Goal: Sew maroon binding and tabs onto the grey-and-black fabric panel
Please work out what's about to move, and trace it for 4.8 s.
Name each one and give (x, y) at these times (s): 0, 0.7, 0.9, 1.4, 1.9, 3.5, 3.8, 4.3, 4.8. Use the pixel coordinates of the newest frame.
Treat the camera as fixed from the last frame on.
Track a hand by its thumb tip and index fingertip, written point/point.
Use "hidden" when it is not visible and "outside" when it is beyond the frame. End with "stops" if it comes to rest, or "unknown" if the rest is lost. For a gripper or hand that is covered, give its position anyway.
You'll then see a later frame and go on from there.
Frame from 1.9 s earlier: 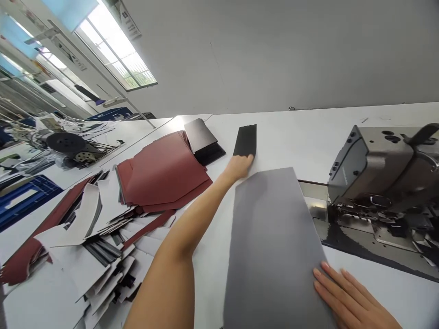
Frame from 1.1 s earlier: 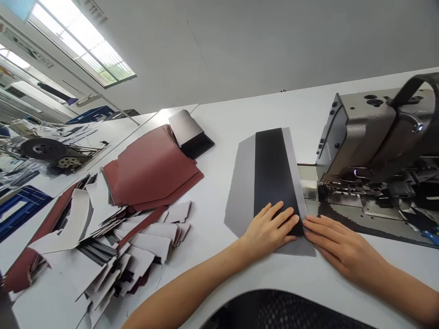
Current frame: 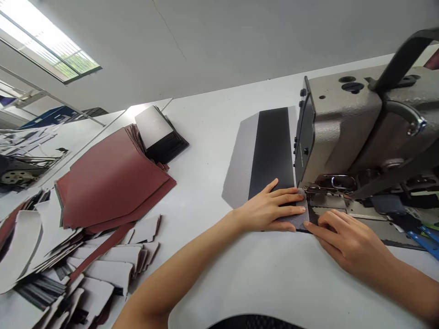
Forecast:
left hand: (295, 230)/(304, 212) (296, 230)/(304, 211) (296, 227)/(305, 209) (294, 224)/(305, 209) (294, 226)/(305, 210) (265, 196)/(267, 171) stops
right hand: (321, 232)/(308, 227) (321, 231)/(308, 225) (320, 229)/(309, 223) (322, 230)/(306, 223) (321, 231)/(307, 223) (322, 225)/(307, 211) (321, 222)/(305, 213) (316, 221)/(300, 211) (323, 222)/(306, 226)

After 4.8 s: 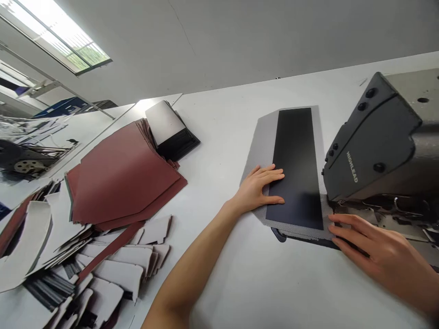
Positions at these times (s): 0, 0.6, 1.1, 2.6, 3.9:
grey fabric panel with maroon backing: (287, 171) (285, 170) (286, 170) (288, 164) (253, 199)
black rectangular sheet: (295, 164) (297, 165) (298, 166) (299, 160) (257, 190)
left hand: (286, 204)/(287, 178) (289, 214)/(302, 220) (307, 222)/(301, 222) (308, 218)/(329, 222) (310, 225)/(327, 213)
right hand: (355, 238)/(333, 239) (349, 235)/(341, 245) (336, 231)/(339, 238) (360, 233)/(334, 222) (362, 223)/(341, 216)

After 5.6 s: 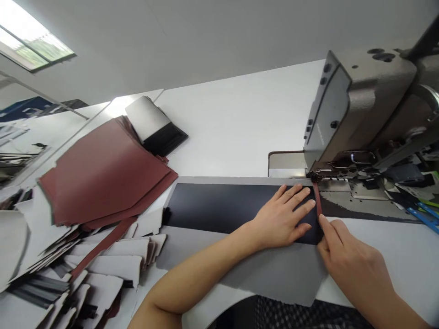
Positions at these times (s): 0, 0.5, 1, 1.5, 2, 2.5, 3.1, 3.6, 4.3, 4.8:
grey fabric panel with maroon backing: (244, 228) (254, 217) (248, 230) (250, 227) (251, 227) (250, 225) (251, 215) (252, 214) (248, 196) (249, 196)
black rectangular sheet: (240, 209) (254, 204) (244, 212) (246, 210) (247, 209) (246, 208) (247, 198) (248, 197) (247, 181) (248, 182)
left hand: (312, 228)/(315, 204) (315, 231)/(318, 208) (312, 231)/(323, 209) (309, 230)/(323, 217) (309, 228)/(322, 219) (308, 226)/(320, 219) (314, 209)/(320, 202) (308, 224)/(319, 217) (302, 204)/(313, 199) (333, 225)/(318, 205)
right hand: (333, 240)/(321, 226) (256, 218)/(248, 195) (329, 244)/(314, 232) (338, 204)/(319, 196) (334, 202)/(315, 196) (333, 200)/(315, 193) (332, 208)/(326, 208) (336, 218)/(324, 217) (336, 200)/(322, 199) (336, 203)/(319, 201)

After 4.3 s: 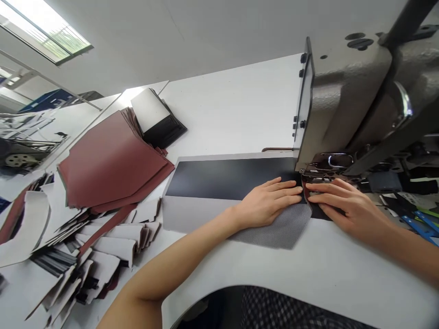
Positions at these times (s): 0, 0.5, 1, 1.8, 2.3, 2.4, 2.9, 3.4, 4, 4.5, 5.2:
grey fabric panel with maroon backing: (235, 193) (235, 193) (235, 194) (234, 194) (233, 185) (234, 181) (233, 178) (233, 177) (234, 177) (233, 227) (233, 228)
black rectangular sheet: (235, 178) (235, 179) (235, 180) (236, 179) (235, 171) (236, 167) (234, 165) (234, 163) (235, 164) (226, 212) (225, 215)
left hand: (287, 204)/(300, 200) (317, 228)/(304, 207) (299, 207)/(301, 210) (289, 212)/(303, 212) (289, 201)/(301, 202) (289, 197)/(301, 199) (288, 191)/(300, 195) (289, 188)/(300, 189) (290, 187)/(302, 189) (295, 197)/(309, 190) (298, 212)/(312, 210)
right hand: (323, 203)/(309, 201) (322, 206)/(305, 203) (313, 199)/(306, 204) (323, 210)/(308, 203) (324, 198)/(306, 190) (323, 194)/(306, 185) (322, 194)/(307, 185) (323, 193)/(307, 182) (322, 191)/(309, 185) (317, 213)/(310, 207) (330, 227)/(315, 223)

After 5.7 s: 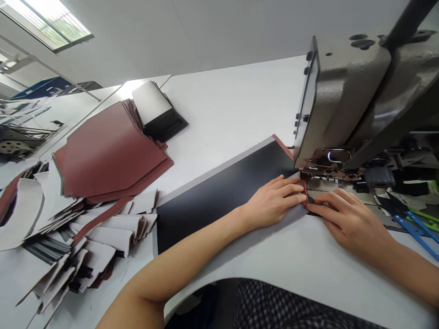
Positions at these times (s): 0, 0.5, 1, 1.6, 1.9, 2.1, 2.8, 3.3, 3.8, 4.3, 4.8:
grey fabric panel with maroon backing: (232, 207) (232, 181) (234, 181) (251, 247) (251, 243) (251, 241) (250, 253) (250, 253) (250, 249) (252, 245) (252, 246)
black rectangular sheet: (226, 195) (229, 170) (230, 170) (234, 242) (234, 237) (234, 235) (233, 246) (233, 246) (234, 243) (236, 238) (236, 239)
small black tab: hidden hidden hidden hidden hidden hidden (329, 221) (321, 235) (309, 195) (308, 210) (308, 210)
left hand: (296, 204)/(305, 200) (289, 176)/(298, 178) (286, 171)/(298, 175) (298, 203)/(300, 187) (298, 197)/(299, 182) (297, 197)/(298, 182) (336, 223)/(324, 201) (309, 237)/(309, 238) (294, 197)/(298, 200) (297, 227)/(300, 214) (297, 230)/(302, 216)
right hand: (324, 211)/(308, 207) (323, 193)/(306, 184) (323, 192)/(307, 185) (320, 197)/(303, 192) (338, 194)/(327, 193) (361, 182)/(371, 189) (343, 220)/(339, 203) (316, 244)/(319, 234) (317, 204)/(315, 206) (317, 211)/(313, 214) (315, 212)/(311, 214)

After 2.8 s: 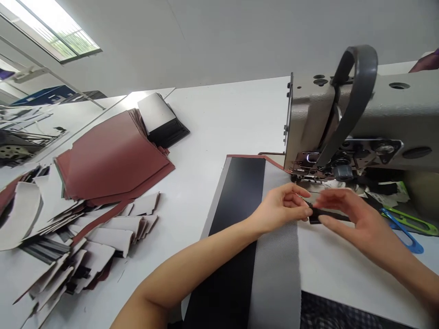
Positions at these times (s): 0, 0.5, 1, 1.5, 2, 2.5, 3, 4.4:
grey fabric panel with maroon backing: (246, 245) (246, 245) (245, 244) (247, 240) (247, 241) (246, 242) (247, 228) (246, 225)
black rectangular sheet: (230, 239) (230, 239) (230, 238) (232, 234) (233, 235) (233, 236) (234, 223) (235, 219)
small black tab: (313, 215) (307, 228) (298, 195) (297, 208) (297, 209) (295, 208) (295, 191) (294, 186)
left hand: (318, 216)/(310, 198) (297, 231)/(297, 231) (285, 196)/(288, 200) (288, 223)/(291, 213) (288, 226)/(292, 214) (287, 225)/(292, 215) (287, 205)/(292, 196) (287, 198)/(292, 191)
right hand: (324, 213)/(321, 200) (302, 235)/(306, 228) (304, 202)/(303, 204) (305, 209)/(302, 212) (303, 210)/(300, 213) (308, 219)/(296, 214) (305, 200)/(293, 195) (305, 200)/(292, 193)

